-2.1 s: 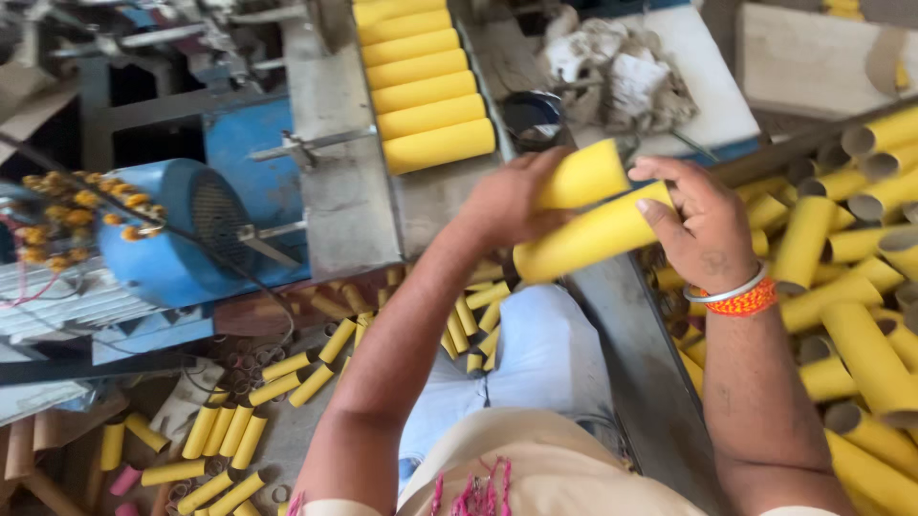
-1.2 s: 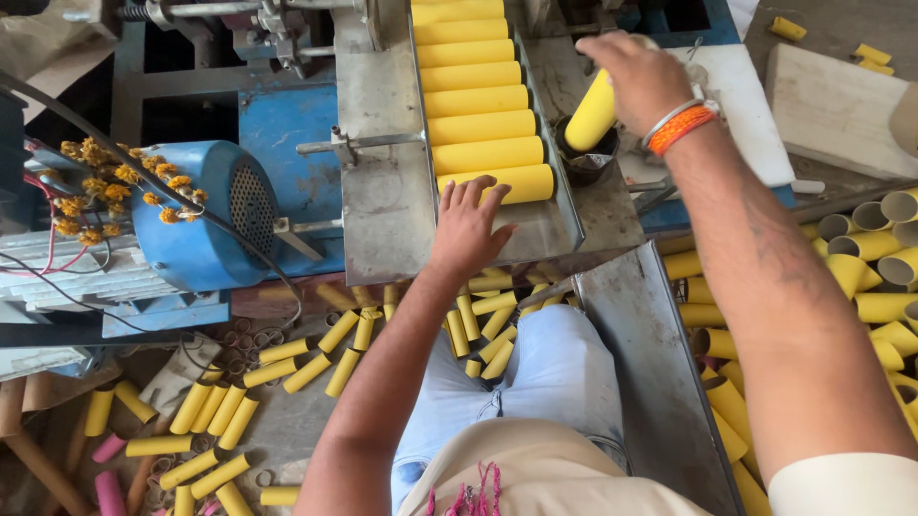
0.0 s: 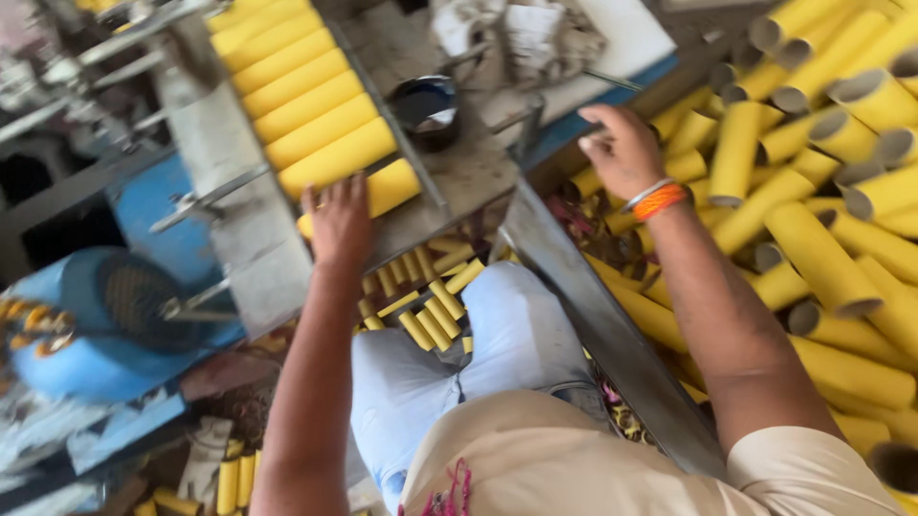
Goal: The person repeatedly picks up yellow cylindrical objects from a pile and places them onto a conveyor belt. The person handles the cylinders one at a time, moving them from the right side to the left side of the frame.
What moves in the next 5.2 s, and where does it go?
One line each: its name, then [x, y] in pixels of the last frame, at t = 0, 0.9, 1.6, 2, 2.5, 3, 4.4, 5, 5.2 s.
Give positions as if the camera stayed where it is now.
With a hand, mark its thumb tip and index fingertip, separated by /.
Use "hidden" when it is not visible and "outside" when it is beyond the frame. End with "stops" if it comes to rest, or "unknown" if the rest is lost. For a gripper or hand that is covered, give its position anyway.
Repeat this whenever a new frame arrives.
yellow cardboard tube: [366, 196] [315, 144] stops
yellow cardboard tube: hidden hidden [676, 151] [433, 136] [337, 175] [308, 127] stops
yellow cardboard tube: hidden hidden [673, 196] [454, 185] [359, 201] [325, 160] stops
yellow cardboard tube: hidden hidden hidden hidden hidden hidden [369, 172] [352, 194] [316, 148]
yellow cardboard tube: hidden hidden hidden hidden hidden hidden [396, 206] [374, 224] [333, 185]
left hand: [364, 211]/[358, 167] [611, 217]/[599, 195] [630, 227]/[612, 153] [452, 229]/[415, 168] [356, 233]/[320, 192] [600, 217]/[594, 183] [410, 249]/[351, 158] [398, 249]/[375, 188] [531, 235]/[524, 175]
right hand: [587, 145]/[587, 116] [668, 147]/[678, 121] [732, 154]/[739, 133] [491, 129]/[492, 94] [494, 158]/[497, 141] [625, 238]/[625, 215] [445, 163]/[422, 150] [673, 165]/[675, 148] [698, 210]/[700, 198]

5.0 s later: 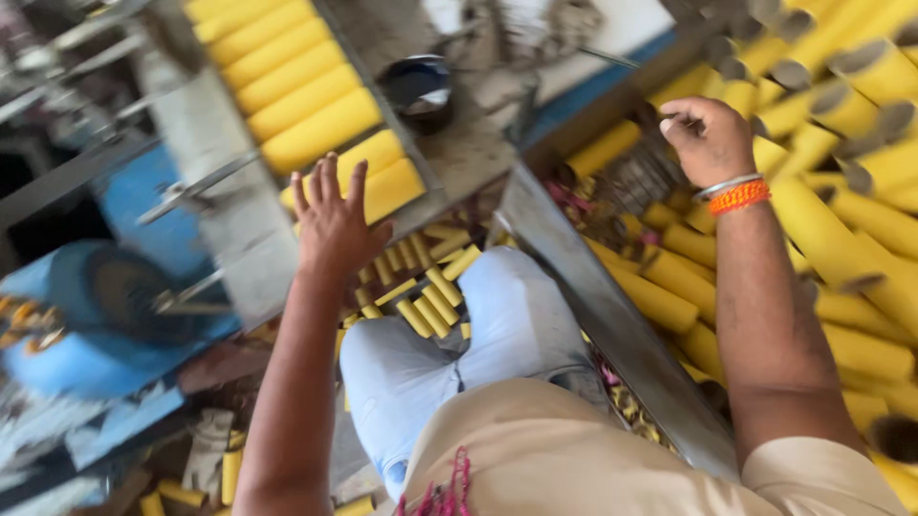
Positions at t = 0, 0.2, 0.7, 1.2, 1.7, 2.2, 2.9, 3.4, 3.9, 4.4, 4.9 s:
yellow cardboard tube: [346, 169] [307, 123] stops
yellow cardboard tube: [369, 199] [326, 160] stops
yellow cardboard tube: hidden hidden hidden hidden [686, 148] [453, 136] [338, 176] [296, 116] stops
yellow cardboard tube: hidden hidden hidden hidden [723, 164] [499, 177] [362, 206] [314, 145] stops
yellow cardboard tube: [604, 149] [604, 149] [604, 149] [604, 149] [604, 149] [604, 149] [604, 149] [604, 149] [604, 149] [593, 152] [622, 130]
yellow cardboard tube: hidden hidden hidden hidden hidden hidden hidden [655, 157] [655, 157] [617, 163] [644, 149]
left hand: [394, 223]/[369, 161] [527, 202]/[519, 140] [607, 206]/[599, 178] [610, 203]/[601, 181] [608, 210]/[597, 180] [508, 222]/[476, 101] [366, 237]/[356, 176] [451, 208]/[441, 161] [582, 211]/[571, 182] [597, 188]/[586, 174] [600, 189]/[585, 177]
right hand: [665, 129]/[667, 113] [691, 178]/[692, 166] [636, 228]/[656, 195] [660, 189]/[660, 172] [709, 149]/[715, 145] [542, 130]/[532, 130] [566, 135]/[560, 125] [647, 180]/[655, 169] [631, 164]/[644, 134] [619, 151]/[622, 137] [624, 143]/[625, 129]

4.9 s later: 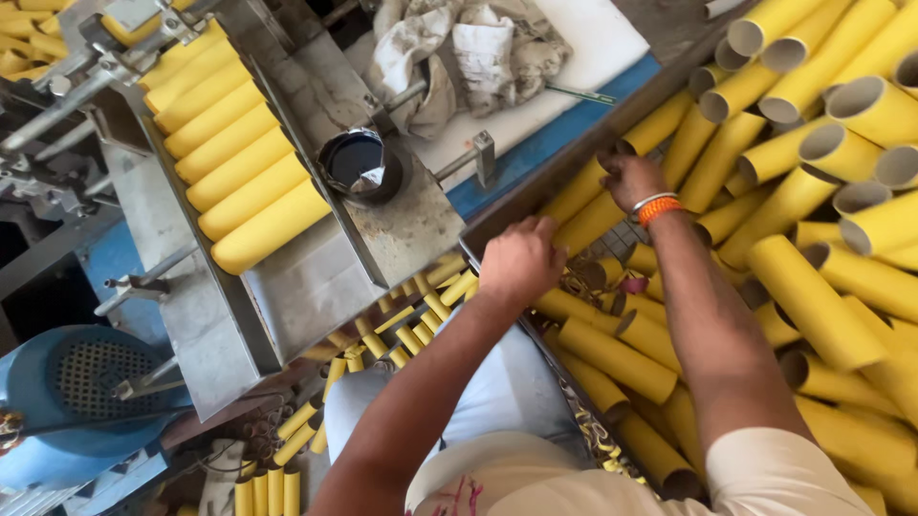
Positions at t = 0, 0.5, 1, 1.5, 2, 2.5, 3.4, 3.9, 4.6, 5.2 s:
yellow cardboard tube: [577, 192] [436, 243] [276, 260] [230, 205] stops
yellow cardboard tube: [591, 224] [415, 360] [293, 300] [253, 248] stops
yellow cardboard tube: hidden hidden hidden hidden hidden hidden [302, 238] [279, 257] [210, 203] [210, 203]
yellow cardboard tube: hidden hidden hidden hidden hidden hidden [317, 285] [300, 290] [227, 239] [227, 239]
left hand: [562, 251]/[545, 239] [464, 322]/[398, 250] [326, 305]/[280, 265] [479, 293]/[470, 252] [562, 290]/[557, 261] [559, 279]/[554, 257] [359, 306]/[308, 258] [322, 312]/[282, 268] [525, 244]/[522, 229] [524, 249]/[524, 230]
right hand: [601, 180]/[601, 164] [567, 173]/[565, 135] [332, 215]/[343, 211] [604, 254]/[605, 240] [601, 325]/[578, 305] [505, 309]/[487, 301] [350, 209]/[339, 186] [487, 209]/[491, 189] [522, 264]/[515, 253] [508, 258]/[503, 246]

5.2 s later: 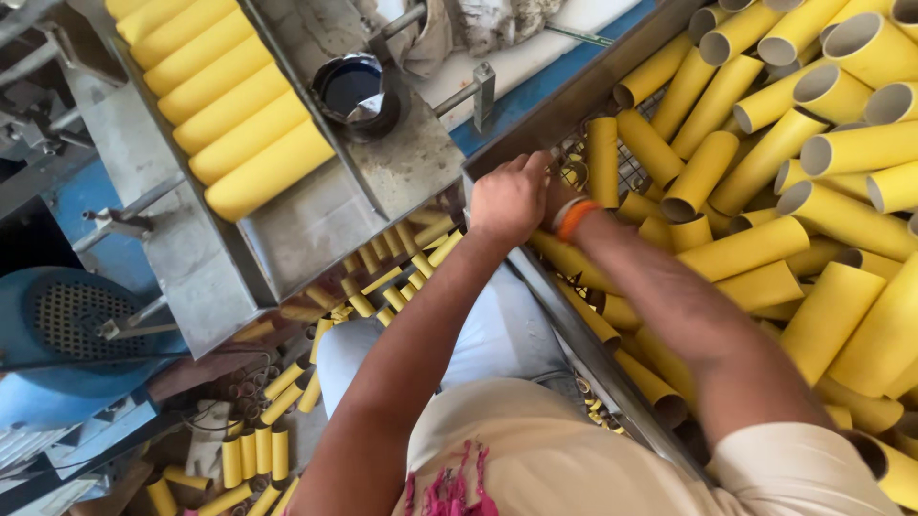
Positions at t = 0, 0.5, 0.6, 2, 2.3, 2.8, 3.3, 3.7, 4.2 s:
yellow cardboard tube: hidden [485, 115] [374, 142] [219, 152] stops
yellow cardboard tube: hidden [511, 194] [407, 196] [251, 193] stops
yellow cardboard tube: hidden hidden hidden hidden hidden [614, 186] [383, 137] [296, 181] [285, 198]
yellow cardboard tube: hidden hidden hidden hidden hidden [637, 234] [395, 186] [319, 218] [307, 231]
left hand: [546, 180]/[546, 160] [427, 239]/[357, 177] [413, 256]/[346, 189] [583, 245]/[580, 213] [582, 236]/[578, 212] [571, 243]/[556, 181] [360, 285]/[287, 200] [319, 272]/[257, 213] [307, 264]/[262, 222]
right hand: [520, 201]/[514, 189] [595, 83]/[598, 36] [447, 114]/[434, 73] [567, 264]/[580, 252] [615, 241]/[615, 233] [702, 205]/[687, 185] [436, 133]/[421, 115] [324, 187]/[304, 170] [412, 159]/[394, 139]

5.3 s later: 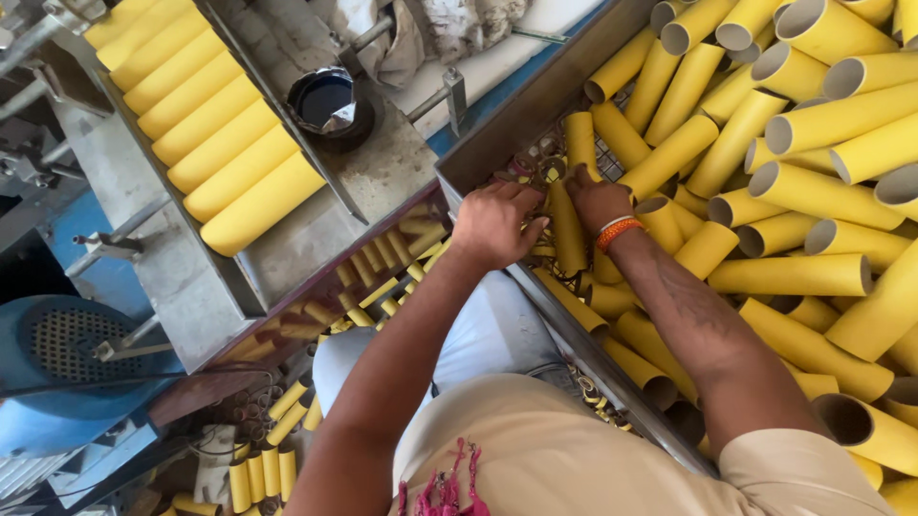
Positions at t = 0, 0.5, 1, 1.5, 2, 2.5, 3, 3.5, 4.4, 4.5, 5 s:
yellow cardboard tube: hidden [581, 155] [246, 223] [268, 216] [203, 171] stops
yellow cardboard tube: [567, 226] [574, 221] [267, 263] [295, 244] [221, 202] stops
yellow cardboard tube: hidden hidden hidden hidden hidden [553, 250] [549, 233] [395, 131] [254, 209] [213, 182] [213, 182]
yellow cardboard tube: hidden hidden hidden hidden hidden hidden [573, 266] [377, 241] [258, 256] [226, 239] [226, 239]
yellow cardboard tube: hidden hidden hidden hidden hidden [642, 209] [642, 209] [642, 209] [642, 209] [642, 209] [609, 214]
left hand: [543, 222]/[537, 198] [544, 237]/[516, 165] [318, 258]/[264, 222] [313, 272]/[264, 227] [544, 237]/[535, 196] [538, 229]/[526, 205] [548, 223]/[534, 194] [423, 279]/[362, 220] [296, 259]/[257, 225] [356, 240]/[327, 205] [544, 255]/[532, 219]
right hand: [582, 199]/[575, 183] [669, 153]/[667, 141] [290, 180]/[277, 161] [540, 146]/[547, 124] [584, 213]/[581, 178] [554, 207]/[561, 172] [563, 211]/[551, 199] [477, 108]/[476, 64] [606, 146]/[618, 126] [655, 166]/[673, 148] [647, 189]/[682, 159]

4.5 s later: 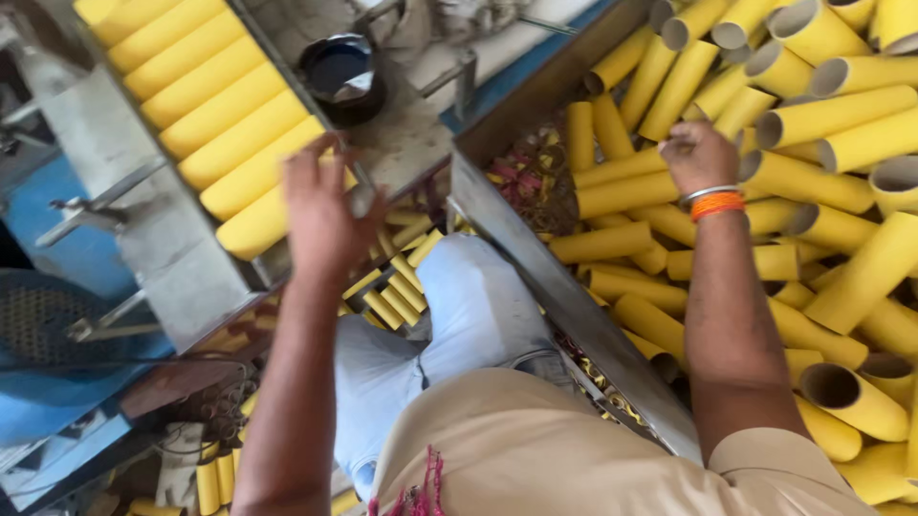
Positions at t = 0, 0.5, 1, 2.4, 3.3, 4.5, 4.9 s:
yellow cardboard tube: [621, 168] [612, 172] [590, 184] [608, 116] [285, 192] [214, 131] [214, 131]
yellow cardboard tube: [628, 193] [604, 199] [591, 218] [607, 173] [370, 199] [236, 163] [236, 163]
left hand: [383, 195]/[358, 157] [557, 223]/[545, 189] [564, 211]/[547, 186] [585, 185]/[564, 120] [280, 212]/[254, 170] [554, 199]/[546, 169] [552, 196]/[540, 170]
right hand: [655, 146]/[671, 129] [640, 175]/[671, 148] [622, 180]/[632, 173] [641, 128]/[648, 120] [369, 129]/[371, 89] [581, 194]/[605, 171] [575, 167]/[623, 163]

